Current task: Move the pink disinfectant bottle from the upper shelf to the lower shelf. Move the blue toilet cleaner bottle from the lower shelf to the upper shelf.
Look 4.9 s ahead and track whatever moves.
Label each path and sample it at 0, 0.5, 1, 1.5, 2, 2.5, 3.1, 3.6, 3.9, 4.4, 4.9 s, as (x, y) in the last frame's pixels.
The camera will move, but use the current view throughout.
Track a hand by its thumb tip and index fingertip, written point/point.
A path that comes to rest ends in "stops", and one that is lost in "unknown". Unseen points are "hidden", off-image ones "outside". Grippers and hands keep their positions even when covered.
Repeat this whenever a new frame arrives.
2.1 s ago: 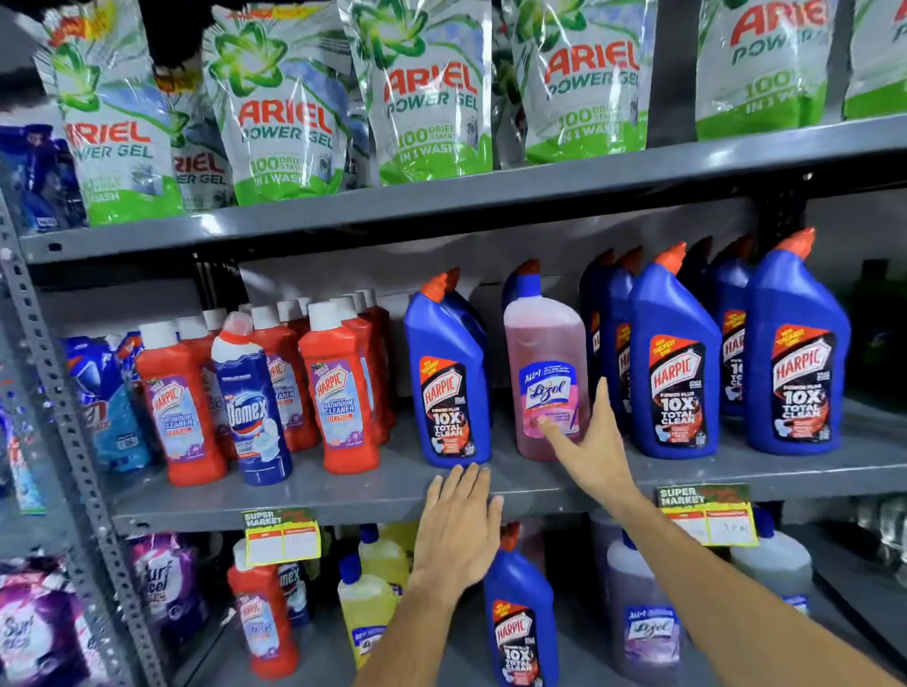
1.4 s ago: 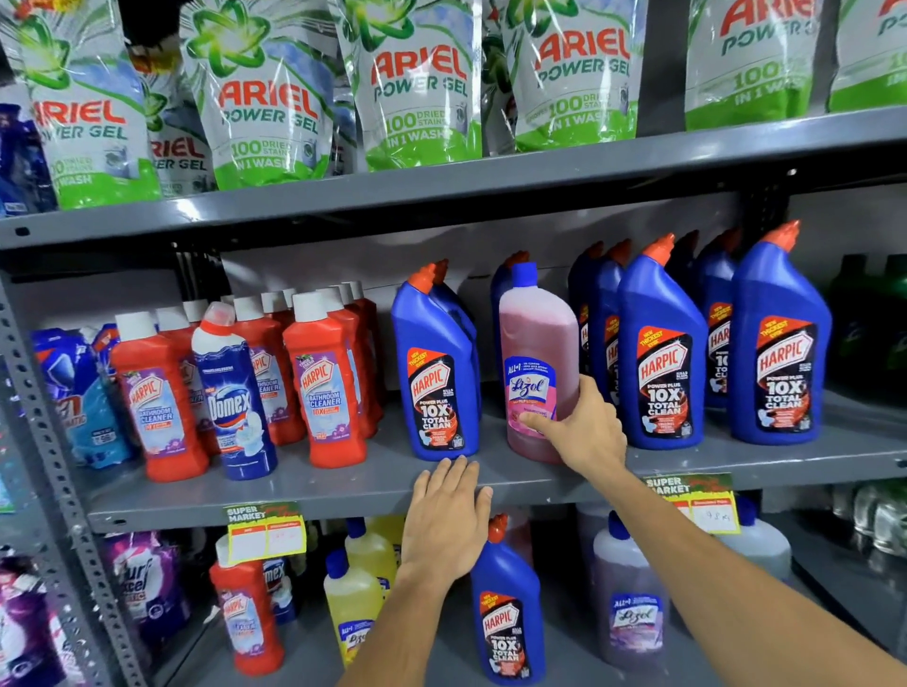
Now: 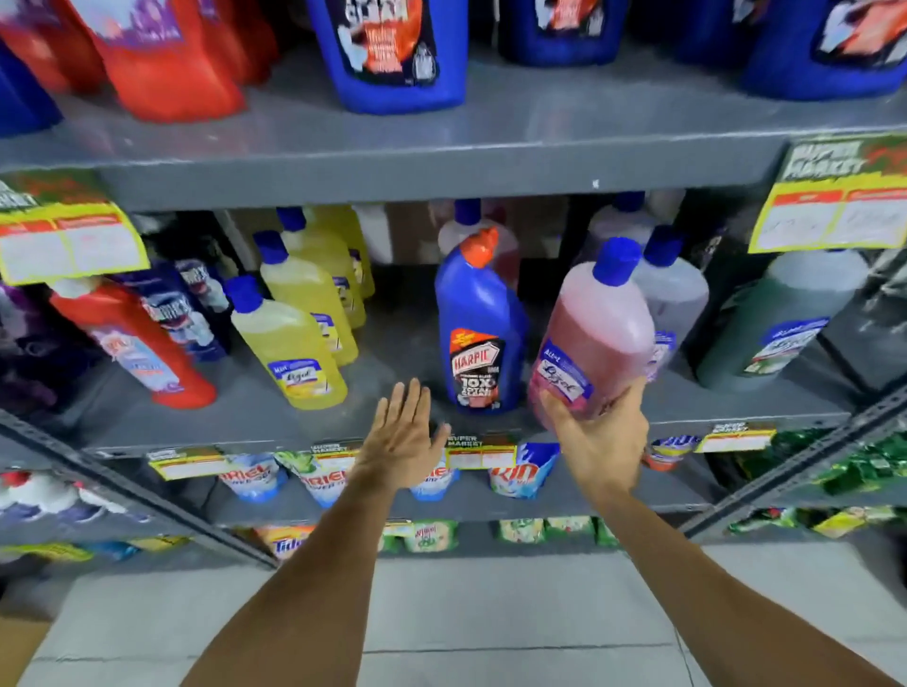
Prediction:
pink Lizol disinfectant bottle: (592, 337) (565, 314) (556, 300) (557, 317) stops
blue Harpic toilet cleaner bottle: (479, 329) (479, 329) (479, 329) (479, 329) (478, 330) (502, 342) outside outside outside outside outside
left hand: (444, 421)/(420, 384) (442, 424)/(421, 385) (442, 424)/(422, 386) (435, 431)/(413, 389) (436, 430)/(416, 388) (436, 427)/(417, 384) (394, 143)/(309, 5) (428, 129)/(350, 117) (425, 128)/(352, 111) (413, 146)/(376, 100) (412, 145)/(387, 107)
right hand: (545, 392)/(605, 376) (536, 385)/(578, 359) (533, 372)/(567, 350) (483, 408)/(510, 364) (459, 399)/(500, 350) (487, 418)/(531, 364) (556, 77)/outside outside (593, 56)/outside (603, 70)/outside (586, 71)/outside

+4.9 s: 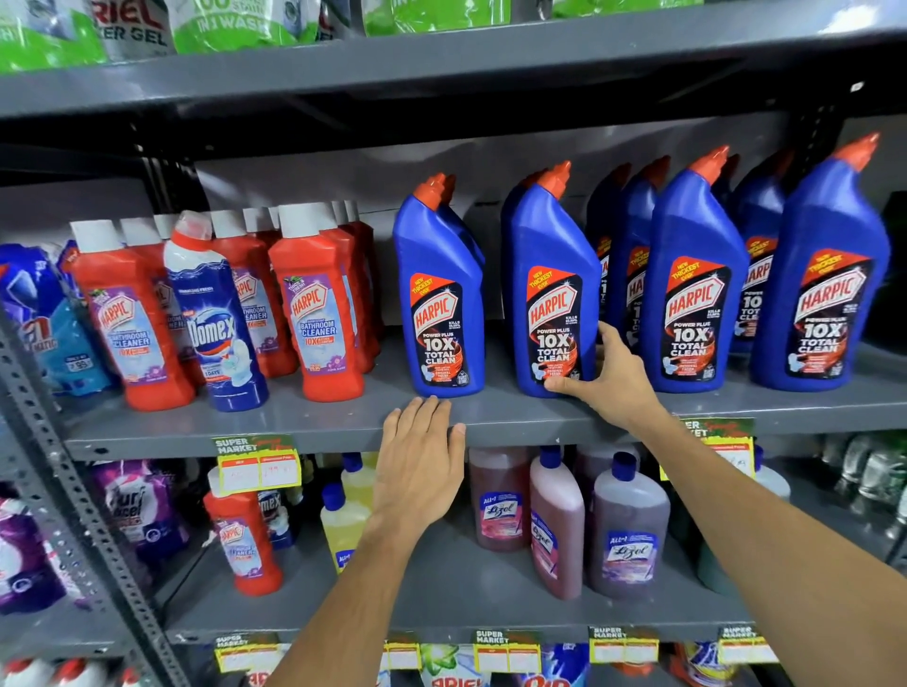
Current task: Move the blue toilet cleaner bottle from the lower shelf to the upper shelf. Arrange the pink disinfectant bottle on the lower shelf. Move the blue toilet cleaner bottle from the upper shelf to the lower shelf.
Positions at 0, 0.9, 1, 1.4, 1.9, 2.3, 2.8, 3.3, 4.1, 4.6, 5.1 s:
pink Lizol disinfectant bottle: (557, 524) (557, 524) (557, 524) (557, 524) (550, 509) (514, 520) (510, 516) (510, 515) (466, 555) stops
left hand: (456, 424)/(443, 400) (457, 447)/(438, 396) (459, 474)/(437, 422) (459, 608)/(444, 562) (456, 627)/(439, 585) (457, 625)/(440, 584) (457, 624)/(440, 583) (457, 625)/(440, 584) (450, 608)/(418, 565) (217, 478)/(161, 442) (167, 436)/(143, 403)
right hand: (545, 384)/(582, 326) (553, 383)/(612, 330) (564, 403)/(611, 367) (543, 557)/(581, 523) (543, 567)/(573, 551) (520, 594)/(530, 553) (510, 590)/(521, 546) (507, 584)/(520, 543) (504, 595)/(529, 553) (285, 480)/(295, 426) (202, 385)/(242, 322)

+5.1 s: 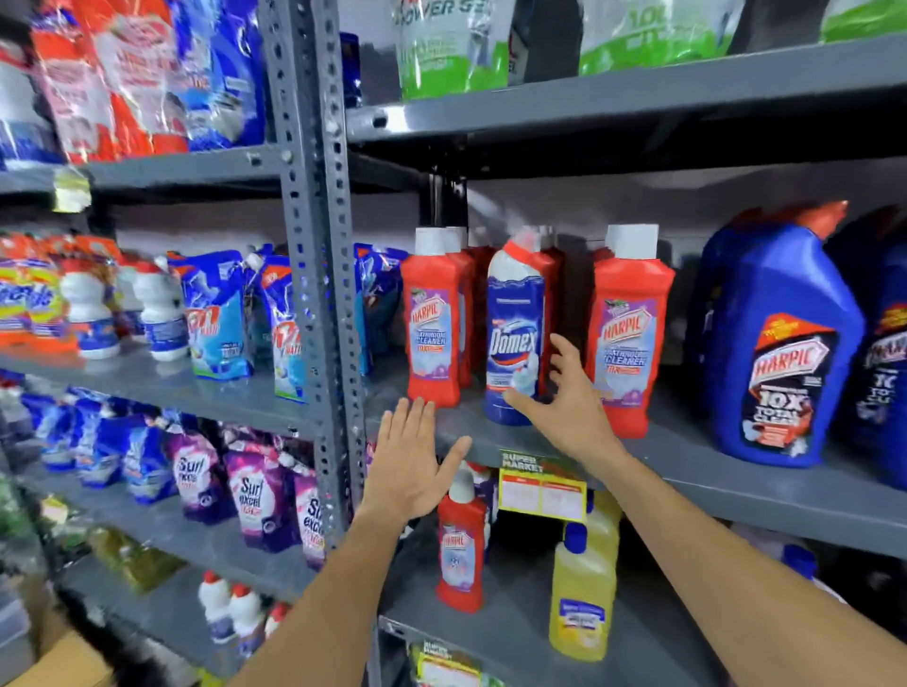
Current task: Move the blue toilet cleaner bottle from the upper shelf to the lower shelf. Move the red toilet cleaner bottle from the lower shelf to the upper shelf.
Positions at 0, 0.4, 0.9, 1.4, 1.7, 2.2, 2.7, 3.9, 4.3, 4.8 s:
blue Domex toilet cleaner bottle: (514, 333) (515, 332) (542, 329) (474, 558) (500, 584) (510, 537) (509, 523) (499, 541) stops
red Harpic cleaner bottle: (461, 545) (461, 545) (461, 545) (461, 545) (461, 545) (461, 545) (461, 545) (473, 581) (494, 384) (525, 339)
left hand: (464, 438)/(426, 399) (459, 440)/(431, 405) (456, 447)/(424, 401) (422, 604)/(406, 551) (428, 623)/(414, 579) (427, 630)/(418, 590) (427, 628)/(418, 589) (420, 641)/(403, 590) (419, 492)/(395, 444) (438, 433)/(418, 391)
right hand: (505, 396)/(542, 339) (490, 387)/(527, 344) (502, 393)/(544, 349) (450, 628)/(475, 547) (483, 642)/(512, 593) (496, 581)/(529, 555) (500, 572)/(534, 542) (467, 630)/(487, 586) (476, 445)/(501, 396) (514, 374)/(544, 342)

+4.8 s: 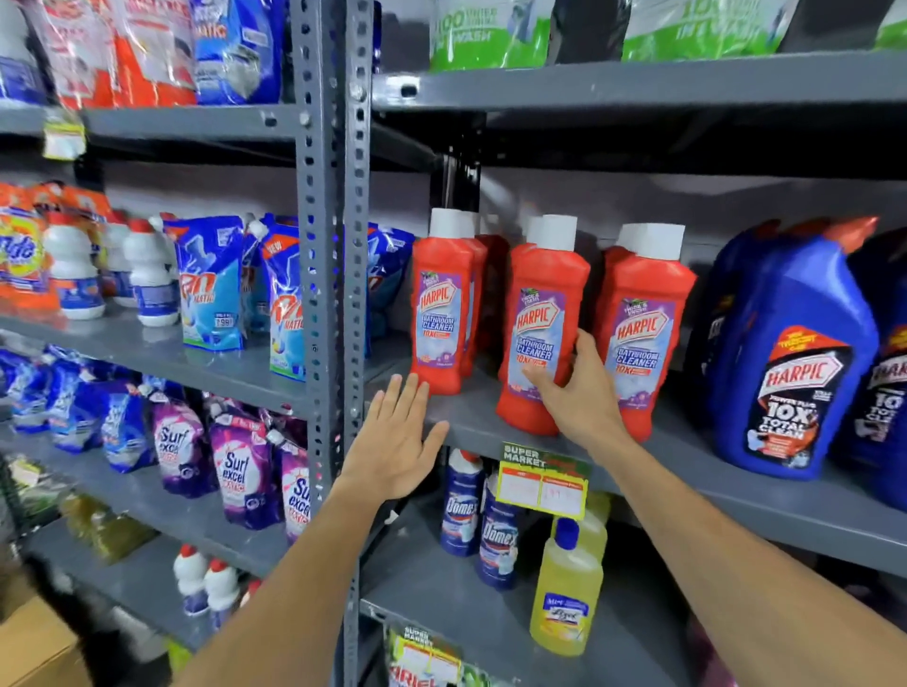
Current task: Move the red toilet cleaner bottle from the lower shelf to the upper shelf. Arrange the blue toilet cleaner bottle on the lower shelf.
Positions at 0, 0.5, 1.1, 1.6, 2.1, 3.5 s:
blue Domex toilet cleaner bottle: (499, 535) (499, 535) (499, 535) (499, 535) (499, 535) (453, 529)
left hand: (440, 421)/(421, 377) (439, 422)/(426, 391) (440, 421)/(426, 392) (439, 420)/(425, 389) (423, 544)/(404, 487) (405, 623)/(391, 584)
right hand: (524, 367)/(556, 336) (506, 407)/(539, 362) (508, 404)/(536, 363) (512, 398)/(551, 358) (497, 462)/(519, 431) (445, 580)/(464, 557)

